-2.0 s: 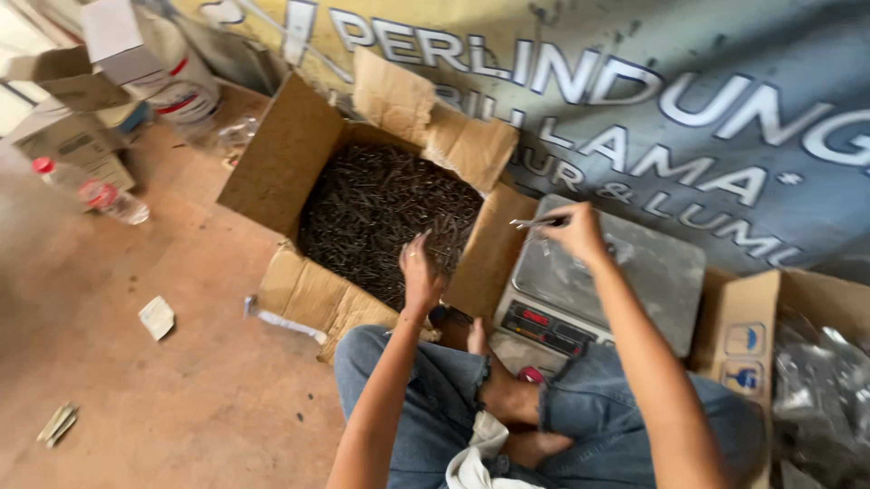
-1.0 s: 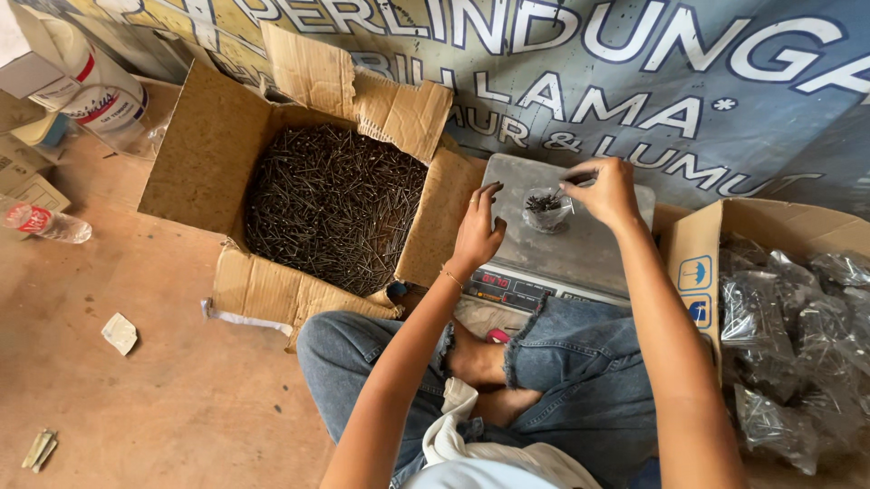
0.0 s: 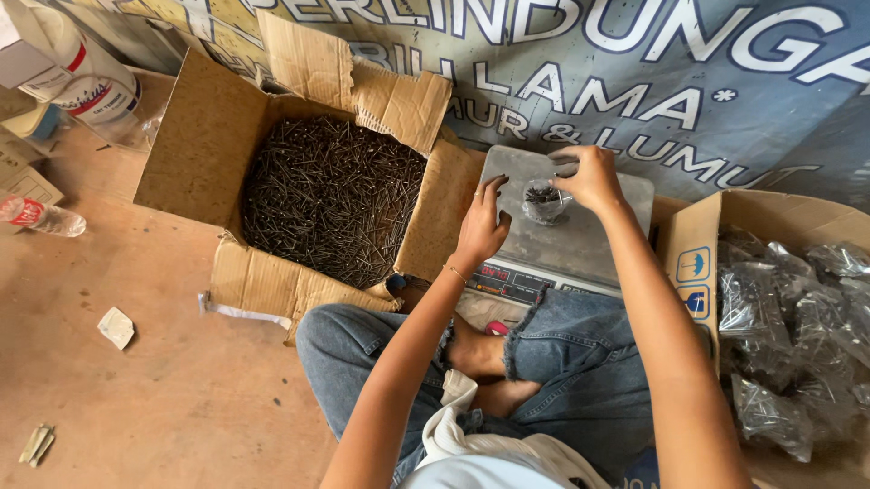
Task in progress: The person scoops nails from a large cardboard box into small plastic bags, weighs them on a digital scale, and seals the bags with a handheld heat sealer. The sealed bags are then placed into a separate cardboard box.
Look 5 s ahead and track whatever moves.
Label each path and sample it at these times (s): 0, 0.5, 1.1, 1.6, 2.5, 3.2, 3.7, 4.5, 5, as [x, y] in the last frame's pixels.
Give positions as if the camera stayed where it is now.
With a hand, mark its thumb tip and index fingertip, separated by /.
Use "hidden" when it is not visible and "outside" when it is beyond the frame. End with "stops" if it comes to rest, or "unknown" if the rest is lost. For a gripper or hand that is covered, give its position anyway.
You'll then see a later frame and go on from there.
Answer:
small clear plastic bag of nails: [544, 202] [544, 202] [544, 202] [544, 202] [544, 208] [561, 195] [559, 215] [545, 213] [545, 215]
left hand: [507, 222]/[512, 181] [505, 222]/[511, 181] [502, 224]/[508, 182] [488, 219]/[490, 175] [547, 194]/[534, 187] [572, 160]/[591, 148] [560, 191]/[572, 172] [543, 185]/[560, 172] [544, 189]/[566, 177]
right hand: [549, 187]/[547, 159] [553, 181]/[552, 148] [554, 178]/[556, 157] [543, 177]/[547, 159] [552, 203]/[553, 199] [601, 176]/[607, 170] [602, 203]/[604, 185] [495, 329]/[481, 305] [558, 229]/[566, 206]

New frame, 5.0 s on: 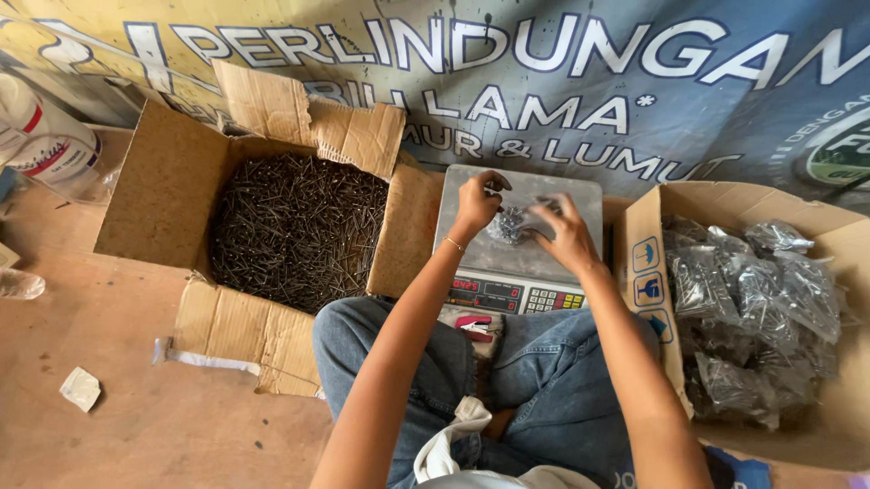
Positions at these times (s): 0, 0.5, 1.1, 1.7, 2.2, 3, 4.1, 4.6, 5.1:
left hand: [501, 198]/[520, 186] [506, 206]/[516, 211] [509, 209]/[506, 209] [504, 195]/[498, 183] [502, 196]/[499, 195] [503, 200]/[501, 206] [504, 220]/[500, 213] [502, 202]/[499, 199] [499, 225]/[501, 219]
right hand: [520, 234]/[524, 212] [532, 220]/[538, 217] [533, 218]/[540, 212] [539, 206]/[537, 203] [530, 205]/[537, 205] [531, 207]/[534, 207] [529, 216]/[532, 213] [528, 209]/[531, 209] [530, 216]/[531, 218]

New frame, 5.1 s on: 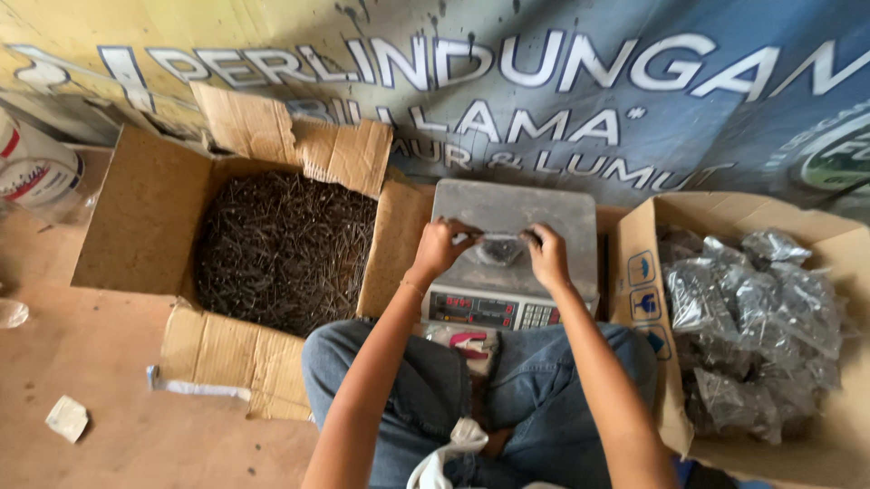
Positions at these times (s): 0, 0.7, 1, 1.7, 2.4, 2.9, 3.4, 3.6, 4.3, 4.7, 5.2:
small clear plastic bag of nails: [499, 249] [495, 248] [496, 249] [493, 255] [490, 251] [485, 251] [485, 249] [484, 247] [478, 254] [482, 249] [493, 250]
pink stapler-style sealer: [469, 344] [458, 340] [463, 338] [537, 248] [512, 235] [502, 240] [502, 235] [504, 231] [501, 242] [503, 239] [514, 238]
left hand: [487, 245]/[489, 238] [493, 238]/[489, 235] [492, 236]/[490, 234] [498, 241]/[494, 240] [493, 237]/[490, 239] [492, 242]/[491, 241] [493, 244]/[489, 242] [493, 241]/[487, 239] [496, 266]/[494, 245] [499, 271]/[493, 235] [495, 252]/[495, 245]
right hand: [519, 233]/[521, 235] [467, 345]/[462, 342] [472, 348]/[471, 343] [521, 252]/[527, 249] [504, 237]/[528, 238] [509, 222]/[519, 222] [504, 217]/[515, 221] [503, 219]/[513, 224] [506, 231]/[514, 237] [504, 231]/[515, 232] [515, 224]/[524, 229]

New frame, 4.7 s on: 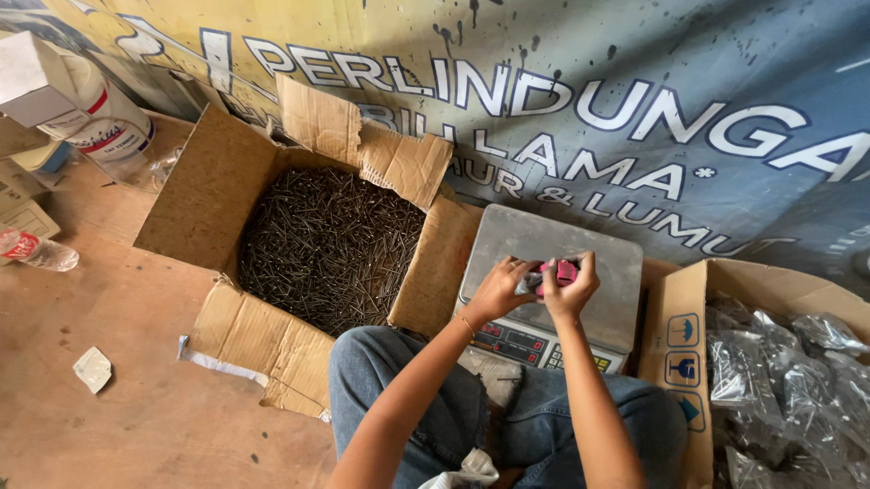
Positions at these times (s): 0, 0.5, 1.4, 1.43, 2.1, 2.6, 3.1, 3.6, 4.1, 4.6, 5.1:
small clear plastic bag of nails: [530, 281] [543, 284] [546, 281] [545, 281] [547, 284] [566, 290] [565, 291] [563, 283] [568, 286] [570, 288] [562, 291]
pink stapler-style sealer: [557, 276] [567, 277] [602, 267] [602, 269] [598, 301] [610, 302] [607, 274] [592, 280] [585, 283] [588, 285] [597, 283]
left hand: [544, 306]/[544, 270] [546, 287]/[547, 280] [537, 273]/[536, 273] [536, 273]/[535, 273] [528, 262]/[535, 268] [577, 293]/[576, 285] [579, 294]/[575, 287] [570, 289]/[570, 275] [571, 292]/[568, 283] [568, 286]/[564, 278] [563, 289]/[559, 282]
right hand: [557, 267]/[569, 271] [571, 263]/[579, 270] [624, 255]/[633, 260] [618, 254]/[628, 255] [571, 288]/[575, 288] [581, 294]/[583, 289] [607, 250]/[649, 252] [606, 263]/[638, 262] [598, 253]/[601, 253] [581, 276]/[603, 272] [601, 270]/[614, 269]

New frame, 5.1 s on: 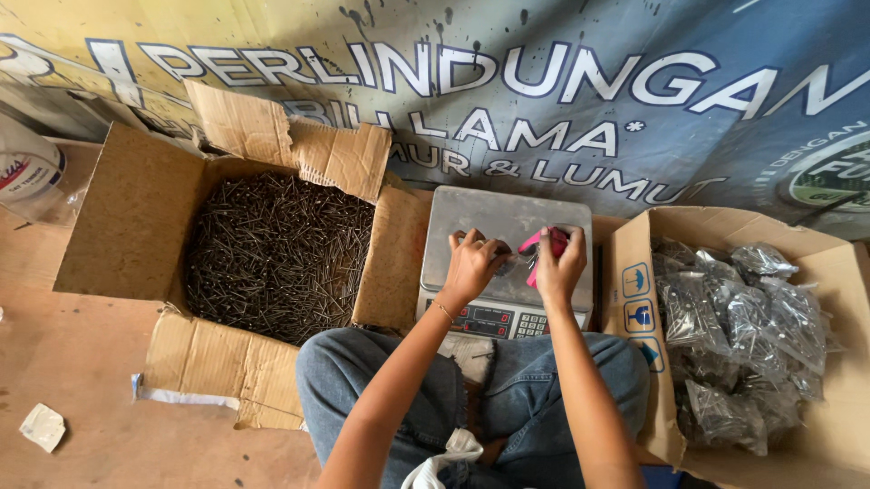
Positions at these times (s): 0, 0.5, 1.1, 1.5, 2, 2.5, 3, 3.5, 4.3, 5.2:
pink stapler-style sealer: [545, 250] [538, 271] [548, 268] [540, 269] [540, 268] [558, 258] [534, 252] [533, 247] [527, 243] [526, 240]
right hand: [547, 237]/[559, 233] [520, 272]/[520, 260] [532, 271]/[533, 258] [524, 268]/[524, 259] [526, 267]/[528, 259] [548, 260]/[564, 240] [532, 250]/[539, 235] [530, 240]/[538, 238] [525, 245]/[536, 230] [524, 233]/[542, 230]

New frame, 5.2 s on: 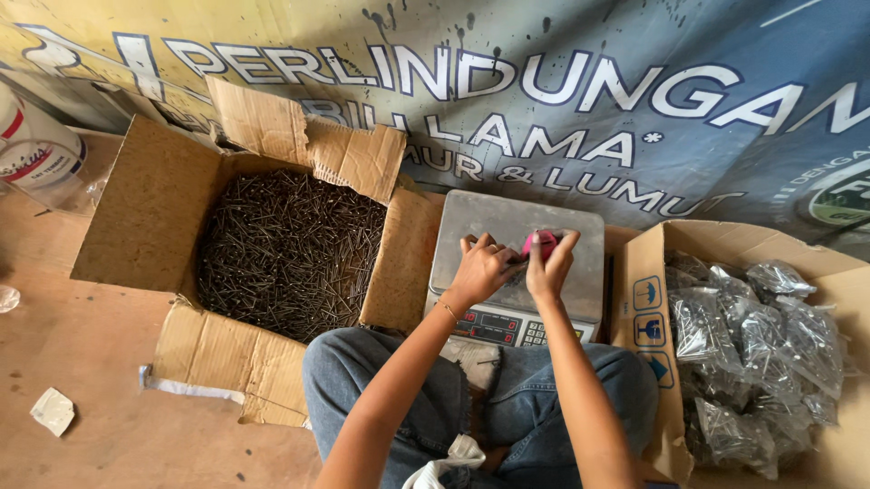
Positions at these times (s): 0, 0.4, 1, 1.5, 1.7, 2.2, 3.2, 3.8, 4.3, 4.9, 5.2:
small clear plastic bag of nails: [517, 266] [515, 272] [505, 262] [509, 266] [511, 267] [509, 263] [512, 249] [503, 251] [497, 270] [508, 268] [513, 266]
pink stapler-style sealer: [540, 247] [538, 252] [547, 247] [502, 309] [477, 355] stops
left hand: [526, 276]/[519, 265] [529, 297]/[520, 259] [505, 271]/[504, 269] [499, 259]/[498, 259] [501, 256]/[497, 255] [494, 243]/[496, 248] [497, 275]/[489, 275] [493, 312]/[492, 272] [497, 307]/[487, 267] [490, 279]/[473, 245] [502, 258]/[489, 253]
right hand: [537, 240]/[555, 238] [563, 239]/[544, 247] [538, 242]/[553, 237] [492, 333]/[495, 294] [469, 387]/[461, 344] [499, 285]/[526, 248] [522, 292]/[531, 286] [482, 287]/[485, 275] [507, 238]/[517, 238] [534, 251]/[534, 243] [526, 238]/[532, 240]

